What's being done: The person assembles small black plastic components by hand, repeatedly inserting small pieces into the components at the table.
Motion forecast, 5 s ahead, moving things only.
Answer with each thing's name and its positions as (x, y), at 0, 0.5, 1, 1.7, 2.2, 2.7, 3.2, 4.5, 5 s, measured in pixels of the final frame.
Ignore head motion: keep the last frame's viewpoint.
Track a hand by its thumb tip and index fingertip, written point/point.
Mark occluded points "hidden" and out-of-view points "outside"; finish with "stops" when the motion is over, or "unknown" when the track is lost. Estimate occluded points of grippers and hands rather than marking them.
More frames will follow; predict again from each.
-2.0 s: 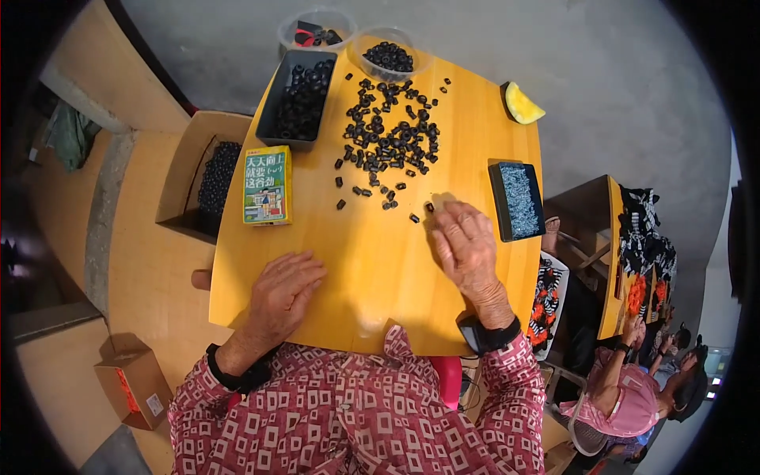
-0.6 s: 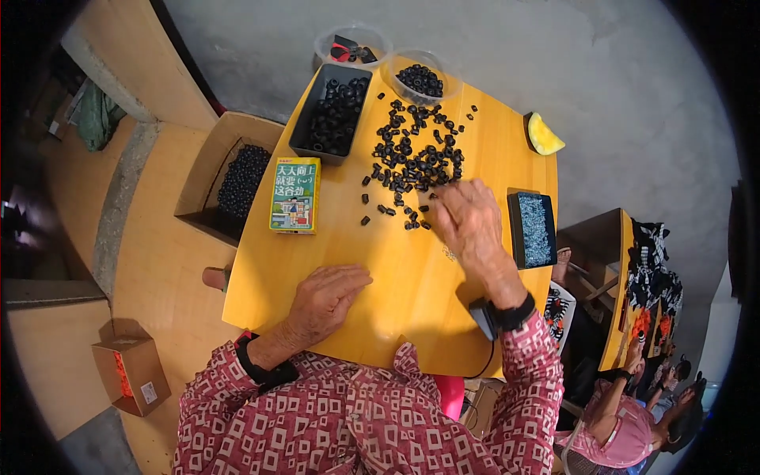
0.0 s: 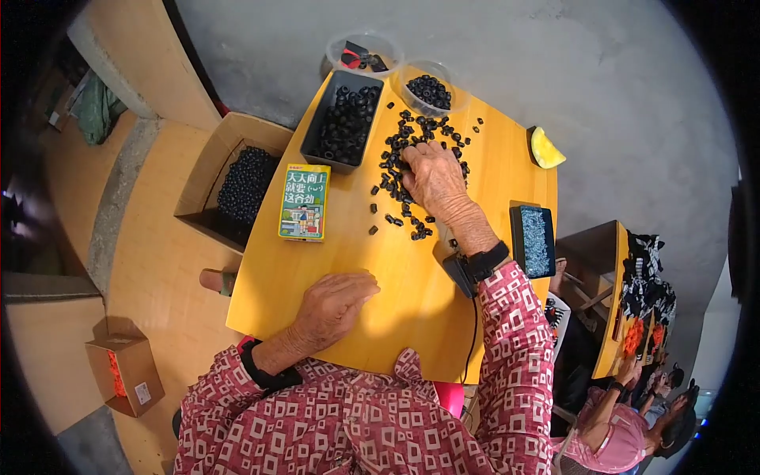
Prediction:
black plastic cord-lock shell: hidden (399, 261) (393, 291) (406, 296) (403, 294) (399, 292) hidden (404, 290) (395, 276)
small metal spring: hidden hidden hidden hidden hidden (451, 257) hidden hidden (426, 314)
left hand: (363, 298)/(372, 288) (376, 276)/(384, 263) (387, 288)/(393, 282) (399, 293)/(406, 290) (400, 294)/(407, 290) (392, 290)/(398, 286) unknown
right hand: (409, 175)/(408, 159) (405, 269)/(409, 255) (396, 300)/(399, 285) (406, 306)/(414, 290) (411, 307)/(421, 289) (457, 268)/(461, 254) (448, 259)/(452, 248) (415, 303)/(416, 296) (456, 304)/(462, 291)

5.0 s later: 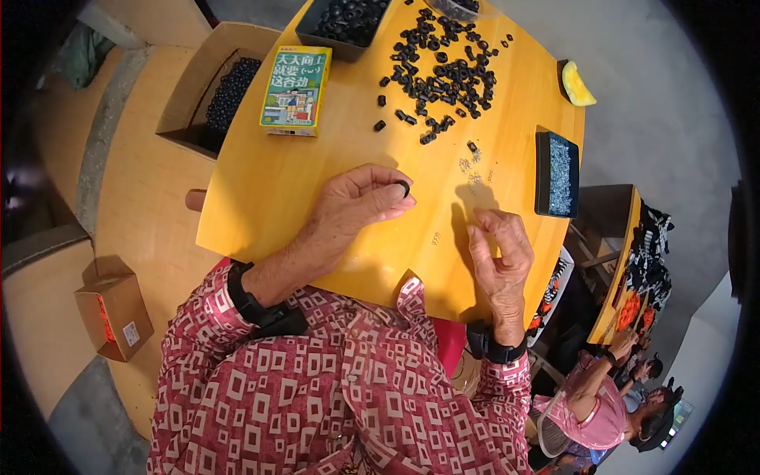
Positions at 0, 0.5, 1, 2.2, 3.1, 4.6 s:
black plastic cord-lock shell: (403, 188) (405, 199) (416, 215) (421, 220) (407, 216) (403, 190)
small metal spring: (436, 239) (432, 232) (428, 224) (431, 222) hidden hidden
left hand: (395, 191)/(403, 182) (398, 201)/(406, 191) (409, 220)/(419, 210) (412, 221)/(421, 216) (401, 222)/(409, 213) (396, 197)/(404, 183)
right hand: (472, 231)/(481, 215) (434, 242)/(435, 227) (435, 235)/(436, 222) (435, 227)/(438, 215) (411, 237)/(421, 222) (409, 217)/(414, 202)

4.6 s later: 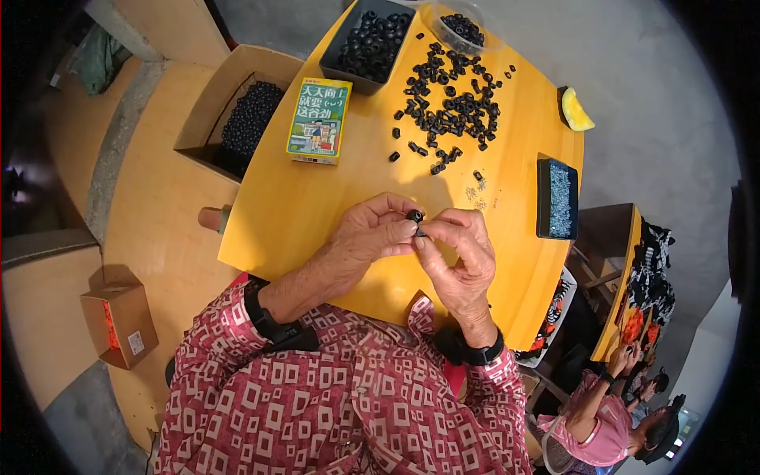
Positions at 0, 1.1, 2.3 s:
black plastic cord-lock shell: (414, 216) (420, 233) (432, 255)
black plastic plunger insert: (420, 234) (428, 247) (444, 255)
left hand: (409, 223)/(415, 210) (417, 247)/(422, 230) (426, 259)/(437, 250)
right hand: (420, 241)/(425, 228) (429, 257)/(435, 241) (445, 265)/(451, 250)

